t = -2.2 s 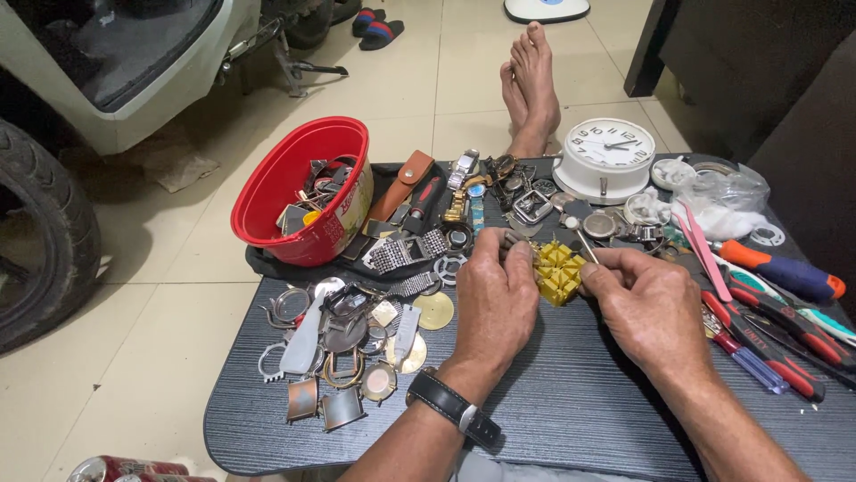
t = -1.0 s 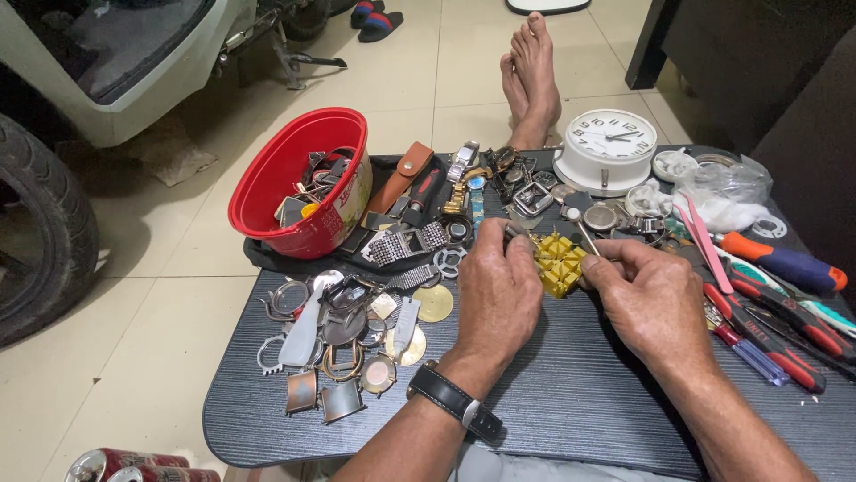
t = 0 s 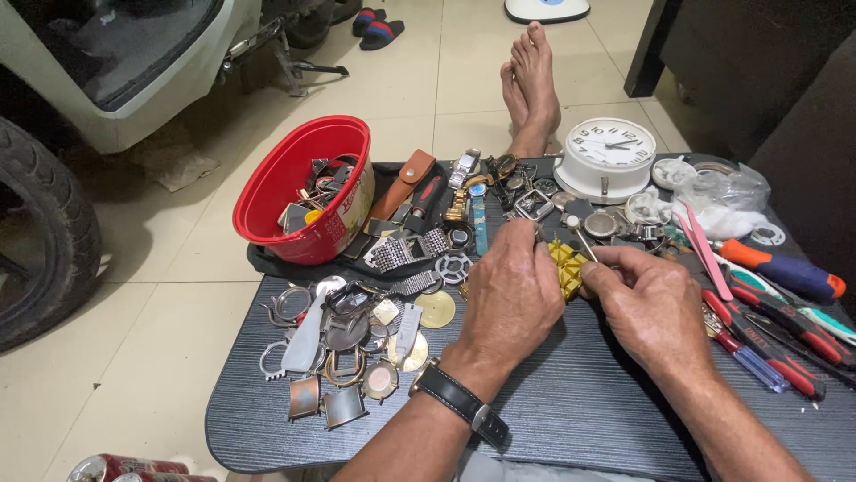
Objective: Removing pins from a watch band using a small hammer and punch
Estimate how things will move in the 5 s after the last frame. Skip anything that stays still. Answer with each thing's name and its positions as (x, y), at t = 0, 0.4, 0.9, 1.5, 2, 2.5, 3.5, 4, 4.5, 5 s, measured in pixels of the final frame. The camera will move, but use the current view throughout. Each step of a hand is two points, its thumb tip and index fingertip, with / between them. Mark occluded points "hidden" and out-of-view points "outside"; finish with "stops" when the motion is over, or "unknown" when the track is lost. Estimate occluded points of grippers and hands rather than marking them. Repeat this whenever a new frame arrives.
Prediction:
small metal hammer: (586, 246) (586, 243) (583, 236) (606, 212) (584, 231) (607, 248) (586, 245) (596, 243) (613, 238) (635, 235)
yellow watch band holder block: (564, 269) (563, 267) (572, 269) (572, 269) (572, 269) (570, 261) (583, 253) (580, 252) (589, 245) (601, 239)
thin metal pin punch: (538, 232) (526, 233) (544, 231) (553, 238) (555, 240) hidden hidden hidden hidden hidden
left hand: (541, 251)/(539, 248) (533, 244)/(531, 244) (545, 249)/(543, 249) (547, 255)/(550, 247) (548, 257)/(551, 252) (541, 255)/(539, 248) (547, 256)/(541, 256) (532, 263)/(536, 253) (543, 280)/(541, 254) (518, 247)/(514, 229)
right hand: (595, 275)/(593, 264) (595, 272)/(594, 259) (601, 263)/(592, 250) (629, 240)/(621, 218) (615, 258)/(606, 244) (562, 293)/(611, 252) (574, 289)/(591, 235) (573, 291)/(596, 235) (583, 279)/(611, 231) (595, 268)/(628, 235)

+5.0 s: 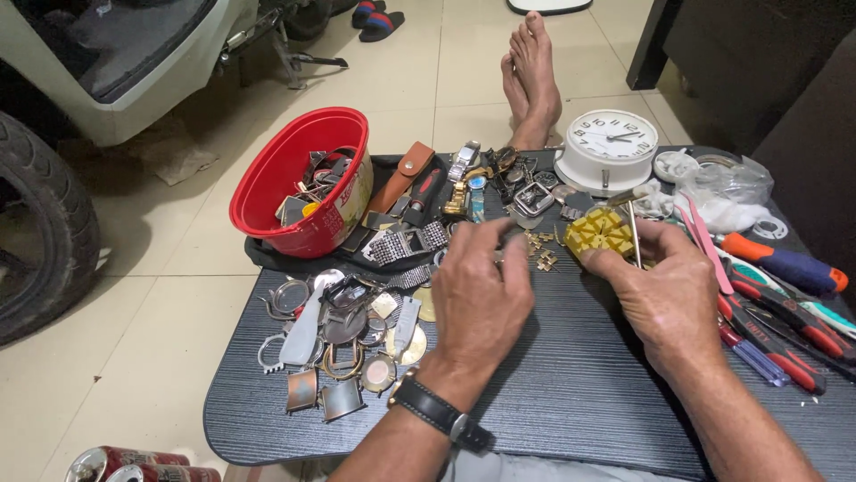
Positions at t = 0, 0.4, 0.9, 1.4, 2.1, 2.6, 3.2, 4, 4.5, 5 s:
small metal hammer: (634, 230) (631, 232) (617, 235) (597, 246) (583, 241) (584, 235) (598, 242) (607, 234) (600, 233) (593, 242)
yellow watch band holder block: (599, 234) (598, 240) (581, 250) (569, 275) (551, 264) (553, 273) stops
gold watch with link band: hidden (497, 256) (502, 253) (506, 248) (520, 234) (532, 223) (558, 242) (539, 252) (537, 263) (542, 245)
left hand: (516, 242)/(512, 224) (492, 288)/(472, 265) (496, 263)/(478, 257) (499, 260)/(478, 253) (499, 251)/(485, 245) (540, 236)/(523, 226) (545, 236)/(538, 233) (526, 267)/(528, 228) (530, 278)/(524, 247) (523, 253)/(522, 225)
right hand: (593, 263)/(626, 230) (591, 268)/(633, 237) (579, 275)/(607, 233) (566, 300)/(600, 264) (547, 288)/(577, 255) (567, 269)/(567, 256) (587, 267)/(565, 246) (577, 253)/(579, 221) (569, 257)/(574, 226) (562, 277)/(568, 235)

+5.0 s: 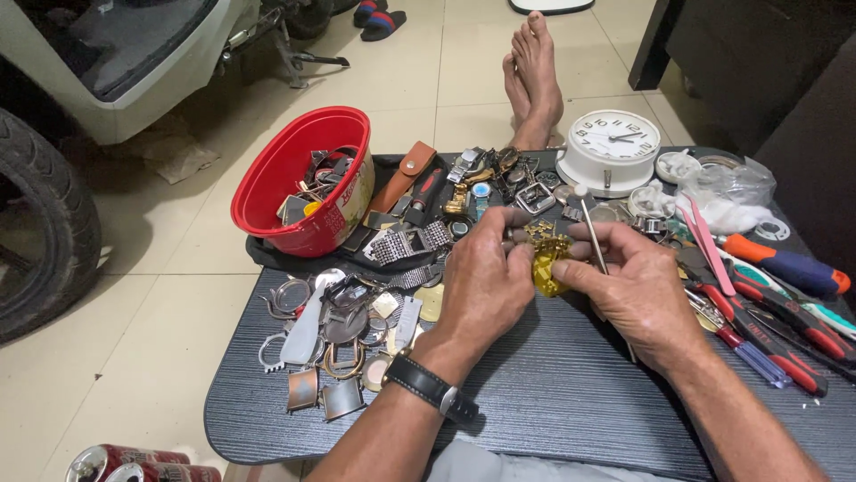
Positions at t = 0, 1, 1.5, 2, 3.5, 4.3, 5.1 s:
left hand: (524, 251)/(524, 223) (519, 247)/(538, 223) (508, 250)/(536, 236) (512, 250)/(535, 240) (510, 228)/(519, 213) (521, 242)/(528, 234) (517, 239)/(526, 235)
right hand: (563, 275)/(569, 234) (572, 265)/(572, 251) (578, 279)/(565, 259) (582, 285)/(578, 257) (560, 260)/(575, 250) stops

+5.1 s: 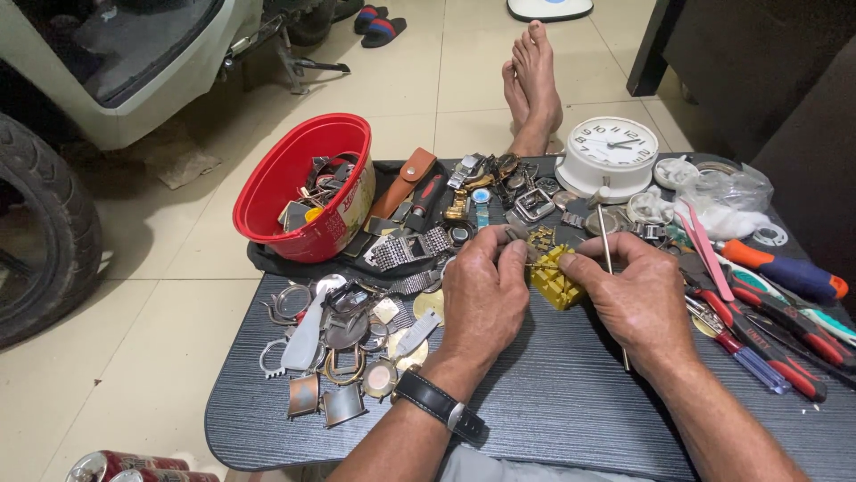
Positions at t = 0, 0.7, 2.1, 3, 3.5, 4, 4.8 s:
small metal hammer: (606, 245) (601, 241) (596, 241) (595, 241) (582, 228) (586, 212) (582, 256)
left hand: (518, 244)/(526, 241) (515, 243)/(523, 238) (515, 245)/(521, 244) (512, 245)/(522, 235) (531, 258)/(532, 261) (531, 261)/(535, 255) (531, 262)/(539, 248)
right hand: (559, 265)/(575, 255) (541, 254)/(579, 248) (538, 263)/(570, 257) (536, 263)/(569, 256) (593, 253)/(588, 243) (606, 238)/(596, 236) (547, 278)/(581, 251)

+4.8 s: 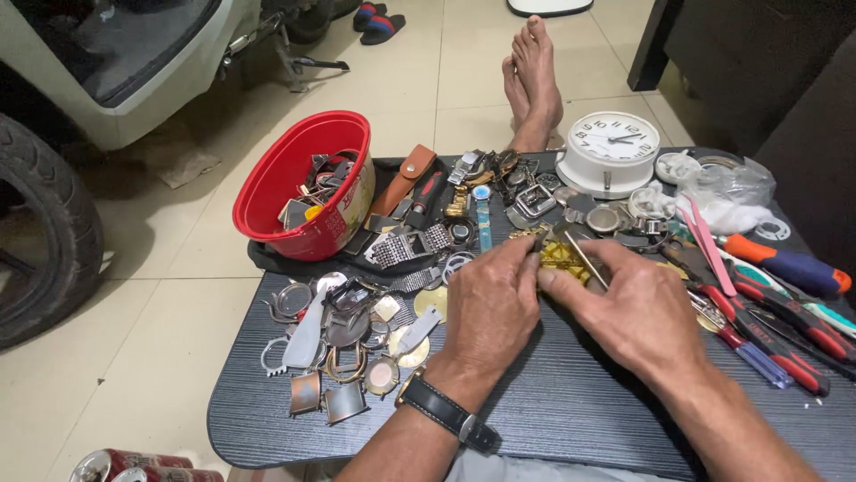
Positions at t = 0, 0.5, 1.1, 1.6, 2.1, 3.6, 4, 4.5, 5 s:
small metal hammer: (582, 256) (588, 254) (586, 235) (584, 220) (578, 224) (555, 227) (554, 219) (591, 208) (579, 235)
thin metal pin punch: (540, 241) (540, 246) (539, 245) (536, 244) (539, 246) hidden hidden (553, 258) (552, 257)
gold watch with link band: (556, 262) (557, 265) (559, 263) (559, 263) (559, 265) (527, 256) (547, 261) (573, 267) (570, 267)
left hand: (531, 261)/(539, 247) (531, 270)/(536, 245) (529, 267)/(536, 255) (525, 266)/(530, 247) (531, 266)/(534, 251) (529, 279)/(526, 249) (540, 269)/(543, 276) (545, 275)/(544, 266) (545, 277)/(546, 266)
right hand: (547, 278)/(580, 251) (551, 287)/(586, 259) (599, 257)/(590, 257) (603, 238)/(588, 248) (595, 246)/(587, 256) (531, 250)/(549, 258) (546, 243)/(551, 247) (611, 232)/(604, 230) (609, 259)/(599, 259)

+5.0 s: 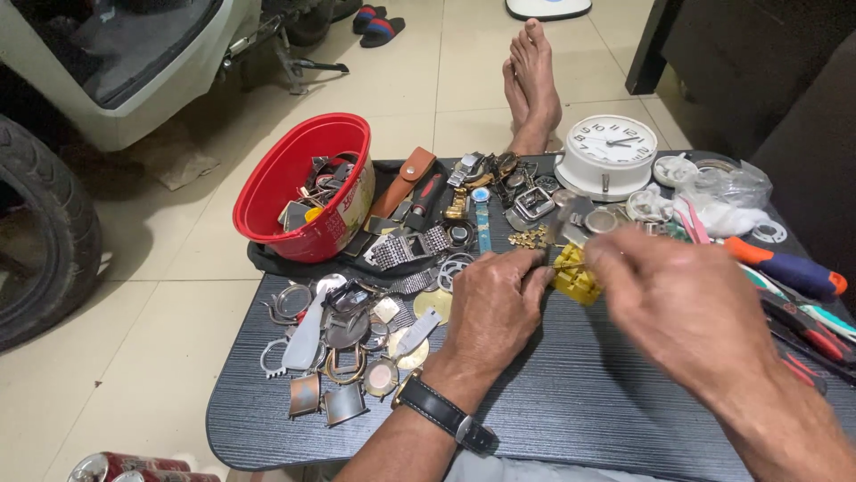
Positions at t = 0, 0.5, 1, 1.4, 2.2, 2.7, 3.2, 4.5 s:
small metal hammer: (578, 234) (588, 251) (589, 246) (589, 244) (603, 221) (626, 243) (630, 243) (637, 242)
left hand: (544, 276)/(545, 265) (546, 273)/(547, 263) (543, 271)/(544, 263) (538, 266)/(542, 269) (540, 278)/(539, 272) (538, 272)/(545, 261) (527, 274)/(538, 252) (560, 276)/(554, 281)
right hand: (608, 259)/(598, 259) (573, 276)/(583, 261) (570, 277)/(572, 263) (573, 275)/(572, 250) (563, 237)/(575, 236) (596, 258)/(594, 252) (589, 258)/(595, 261) (607, 244)/(604, 260)

